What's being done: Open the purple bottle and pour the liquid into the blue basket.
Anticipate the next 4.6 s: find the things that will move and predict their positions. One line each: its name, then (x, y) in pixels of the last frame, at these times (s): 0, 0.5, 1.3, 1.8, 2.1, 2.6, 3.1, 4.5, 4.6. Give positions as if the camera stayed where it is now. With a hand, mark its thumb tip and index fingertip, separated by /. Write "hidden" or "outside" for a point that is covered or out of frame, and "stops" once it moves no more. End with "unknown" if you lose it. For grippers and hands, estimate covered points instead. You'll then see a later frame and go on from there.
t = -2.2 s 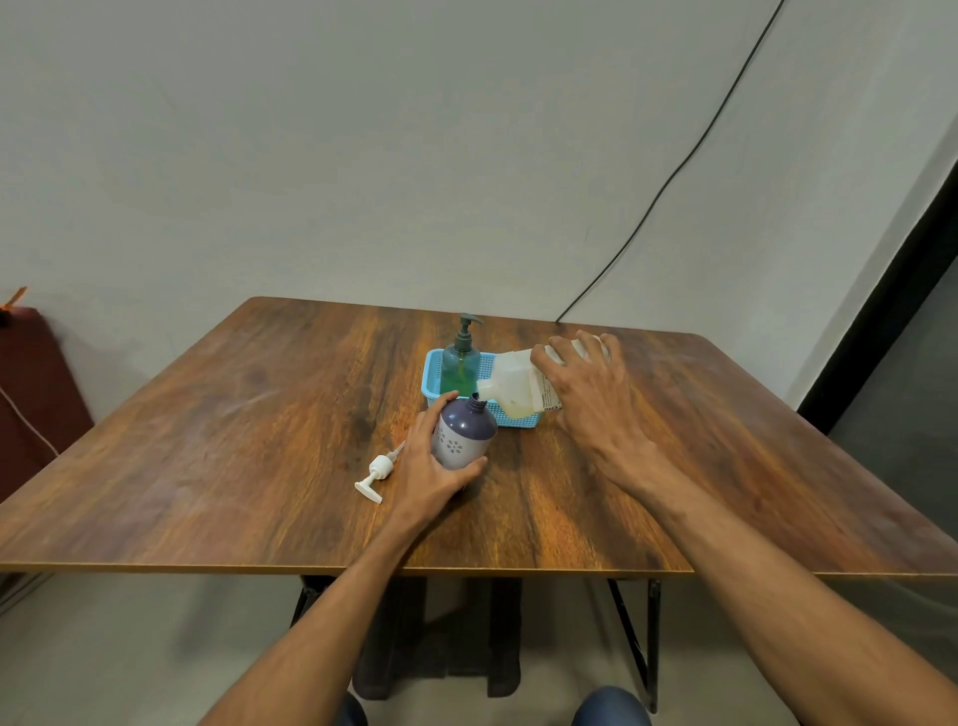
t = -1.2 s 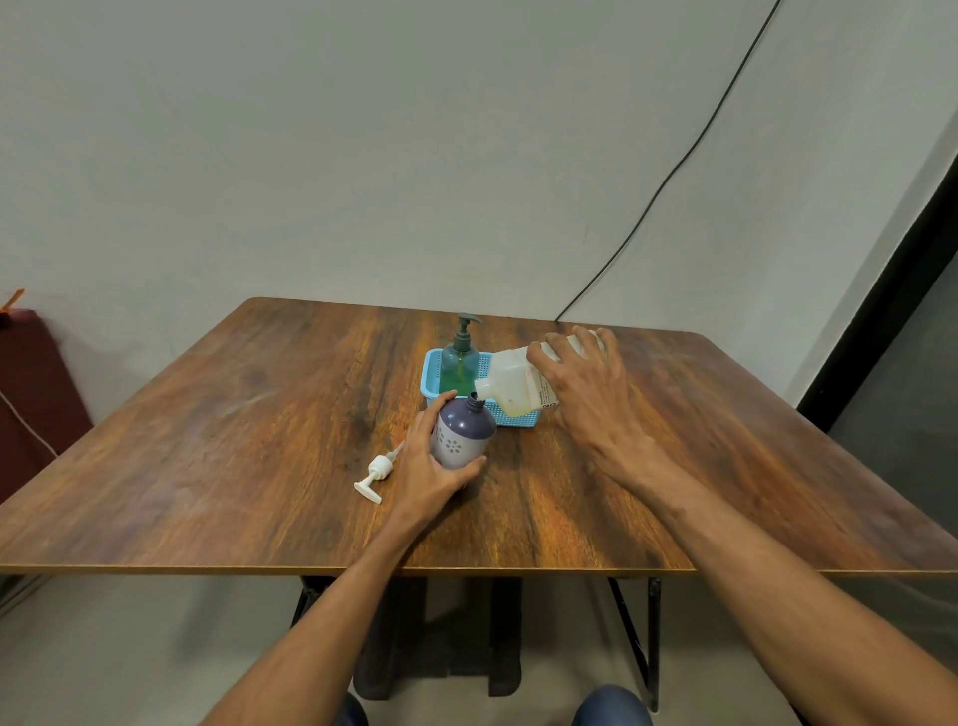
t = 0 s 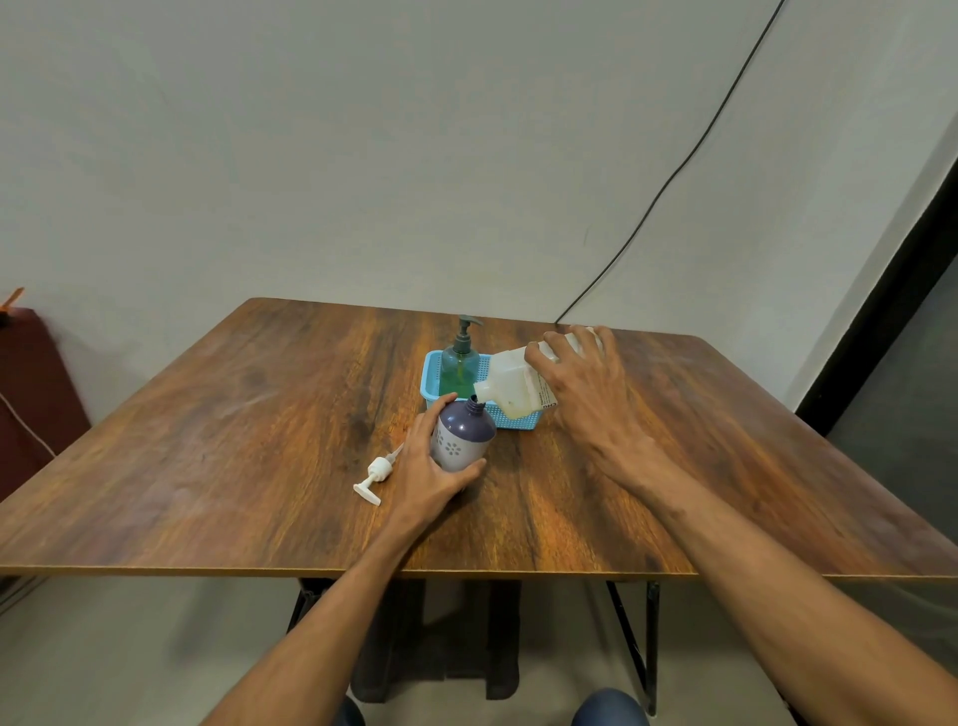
white translucent bottle: (518, 383) (519, 382) (518, 380) (518, 379) (518, 378) (518, 378) (531, 392) (573, 438) (573, 436)
left hand: (485, 464)/(452, 400) (487, 462)/(454, 400) (486, 463)/(451, 400) (488, 462)/(455, 398) (487, 463)/(453, 399) (489, 463)/(453, 401) (487, 462)/(454, 398) (495, 471)/(433, 398) (484, 469)/(429, 405)
right hand: (564, 411)/(543, 358) (563, 410)/(543, 357) (567, 405)/(542, 353) (564, 403)/(541, 352) (565, 406)/(540, 353) (562, 403)/(539, 350) (563, 422)/(555, 372) (543, 472)/(601, 449) (518, 481)/(559, 460)

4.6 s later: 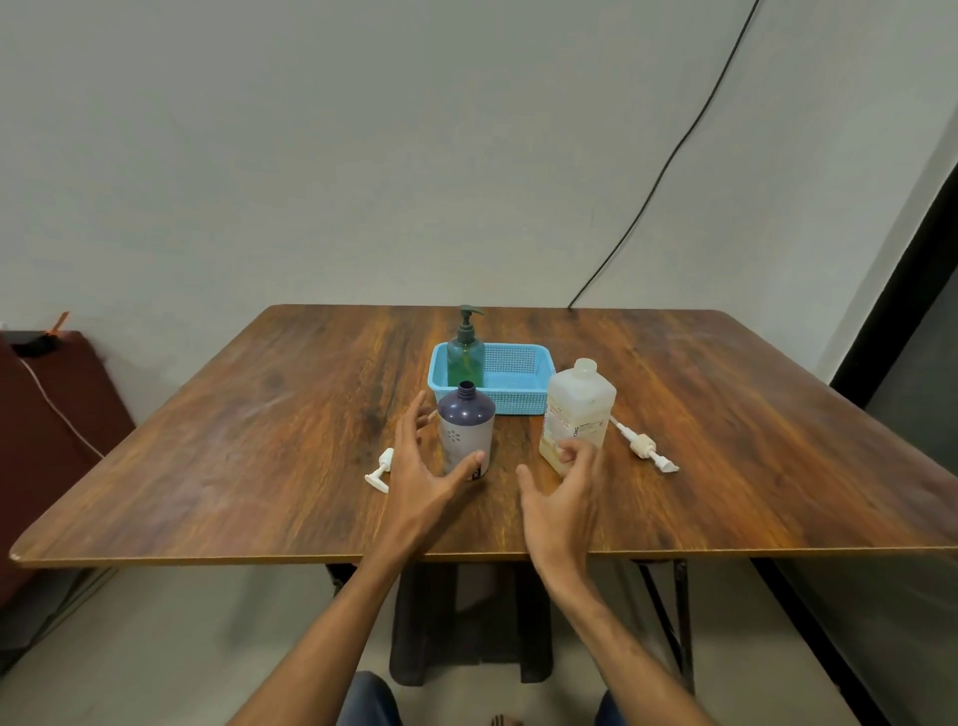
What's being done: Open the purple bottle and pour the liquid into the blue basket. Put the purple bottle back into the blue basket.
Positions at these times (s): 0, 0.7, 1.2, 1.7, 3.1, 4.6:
small white pump head: (383, 467) (390, 459) (377, 417) (403, 323) (467, 379) (467, 379)
left hand: (483, 456)/(427, 396) (401, 463)/(392, 453) (391, 425)/(377, 409) (420, 330)/(411, 314) (468, 392)/(465, 373) (468, 381)/(459, 368)
right hand: (518, 466)/(558, 443) (433, 457)/(479, 417) stops

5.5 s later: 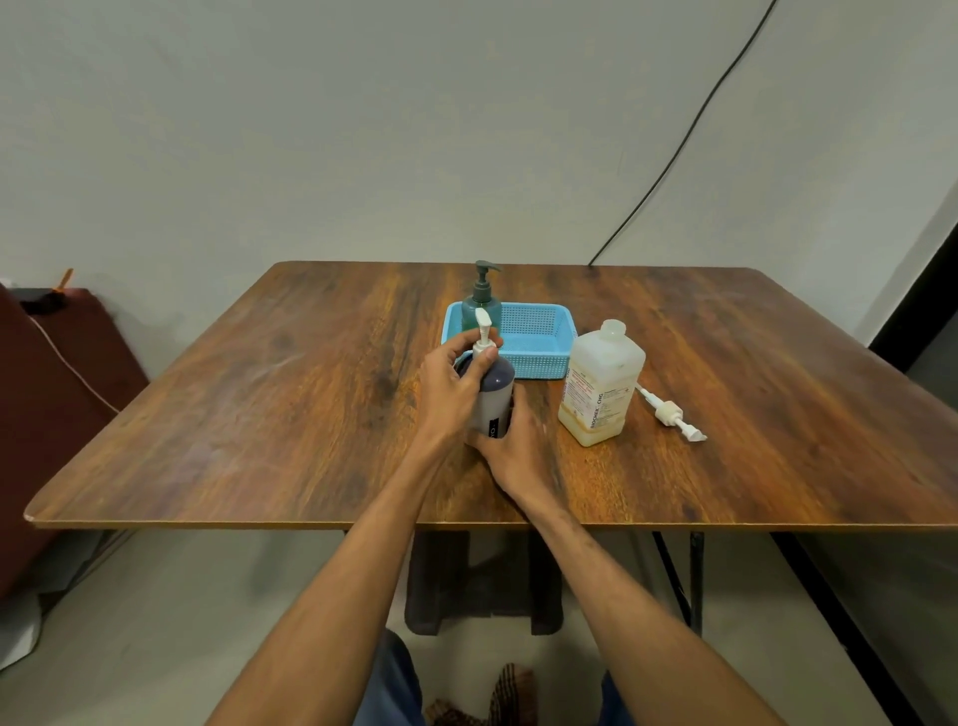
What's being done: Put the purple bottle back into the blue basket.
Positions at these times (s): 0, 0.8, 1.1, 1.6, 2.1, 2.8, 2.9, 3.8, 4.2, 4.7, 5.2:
purple bottle: (494, 395) (483, 393) (479, 395) (504, 322) (537, 304) (542, 318) (543, 319) (538, 322) (538, 322) (540, 322) (544, 300)
small white pump head: (484, 338) (482, 344) (481, 345) (505, 263) (543, 253) (544, 281) (543, 282) (542, 281) (542, 281) (544, 282) (548, 262)
blue plastic basket: (512, 340) (512, 340) (512, 340) (512, 340) (512, 340) (512, 340) (512, 340) (512, 340) (512, 340) (514, 335) (519, 314)
left hand: (490, 346)/(487, 335) (515, 397)/(466, 346) (510, 408)/(465, 365) (527, 330)/(483, 292) (559, 313)/(520, 281) (559, 334)/(523, 307) (558, 335)/(521, 304) (472, 269)/(471, 269) (449, 319)/(437, 299) (448, 332)/(449, 330) (460, 308)/(460, 309)
right hand: (456, 426)/(496, 382) (469, 429)/(494, 384) (472, 447)/(503, 389) (516, 439)/(512, 398) (504, 419)/(497, 393) (502, 415)/(495, 392) (502, 416)/(495, 393) (560, 265)/(554, 252) (574, 312)/(579, 310) (565, 341)/(570, 336) (570, 317)/(569, 310)

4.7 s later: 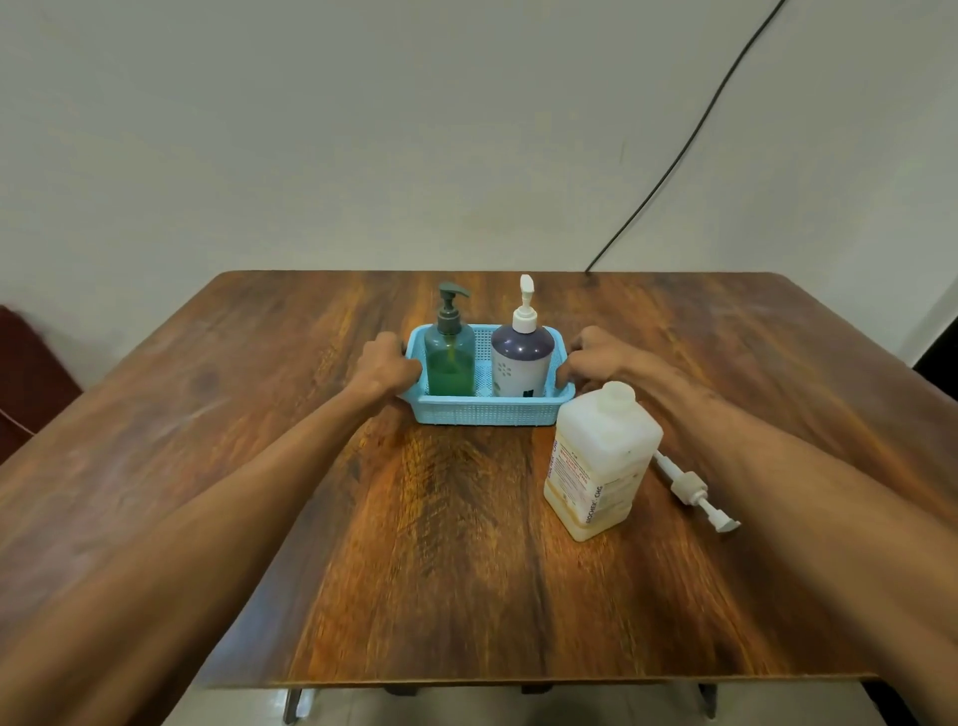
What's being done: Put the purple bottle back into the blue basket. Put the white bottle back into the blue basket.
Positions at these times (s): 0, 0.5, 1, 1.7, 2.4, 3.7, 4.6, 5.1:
purple bottle: (521, 362) (528, 326) stops
white translucent bottle: (600, 464) (600, 464) (600, 464) (600, 464) (574, 445) (463, 426) stops
small white pump head: (525, 313) (532, 281) stops
long white pump with cream collar: (690, 488) (690, 488) (690, 488) (690, 488) (684, 471) (561, 294) (489, 358) (483, 357)
blue plastic basket: (486, 380) (497, 339) (468, 364) stops
green pump bottle: (449, 356) (463, 322) stops
left hand: (407, 371)/(410, 367) (425, 336)/(427, 337) (427, 335)/(403, 298) (571, 492)/(537, 386) (588, 489)/(539, 410) (467, 471)/(431, 390) stops
right hand: (554, 381)/(560, 373) (561, 346)/(561, 335) (577, 331)/(585, 326) (668, 437)/(675, 410) (669, 480)/(680, 470) (542, 305)/(567, 310) (451, 379)/(485, 376) (441, 394)/(488, 354)

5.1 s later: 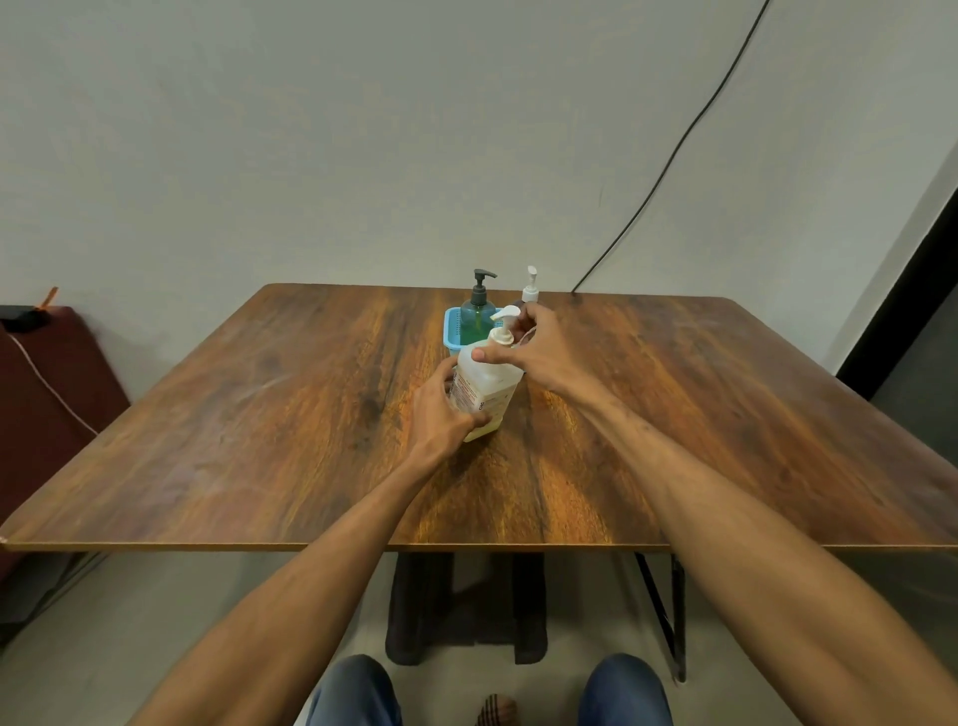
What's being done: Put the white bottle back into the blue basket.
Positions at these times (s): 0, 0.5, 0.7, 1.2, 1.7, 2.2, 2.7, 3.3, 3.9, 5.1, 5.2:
white translucent bottle: (486, 388) (483, 389) (485, 389) (481, 390) (485, 390) (486, 391) (490, 393) (487, 392) (489, 393) (537, 279) (555, 245)
long white pump with cream collar: (503, 329) (496, 331) (499, 332) (495, 331) (493, 333) (493, 331) (497, 330) (494, 329) (494, 329) (542, 232) (562, 195)
left hand: (493, 413)/(462, 359) (492, 413)/(461, 361) (494, 413)/(461, 359) (491, 414)/(460, 360) (489, 416)/(465, 361) (489, 418)/(467, 363) (492, 418)/(469, 364) (492, 418)/(470, 364) (495, 418)/(472, 365) (537, 294)/(513, 262) (556, 258)/(534, 230)
right hand: (475, 352)/(505, 329) (476, 351)/(496, 331) (479, 351)/(502, 327) (472, 352)/(496, 332) (472, 351)/(497, 334) (478, 351)/(494, 326) (471, 348)/(505, 337) (473, 345)/(493, 322) (480, 346)/(498, 327) (532, 292)/(550, 261) (550, 255)/(570, 227)

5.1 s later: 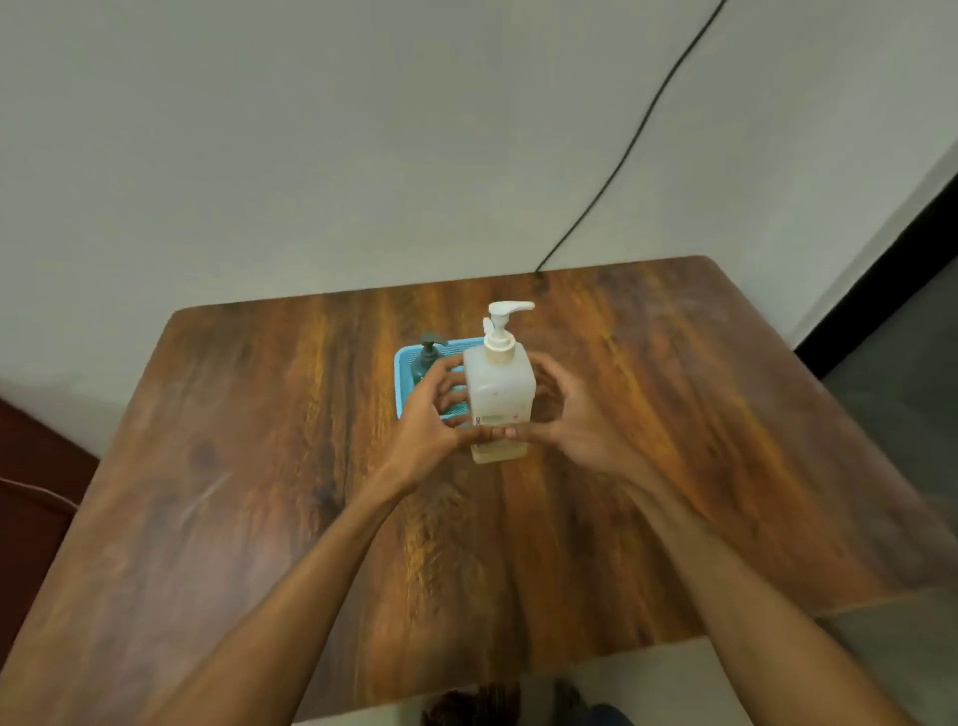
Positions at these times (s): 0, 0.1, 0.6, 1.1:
white translucent bottle: (500, 400) (518, 370) (686, 282) (729, 258)
long white pump with cream collar: (500, 335) (523, 297) (694, 228) (735, 231)
left hand: (501, 423)/(468, 362) (521, 391)/(491, 330) (692, 305)/(665, 250) (729, 280)/(708, 247)
right hand: (495, 429)/(514, 356) (514, 396)/(535, 325) (686, 312)/(695, 251) (737, 272)/(736, 219)

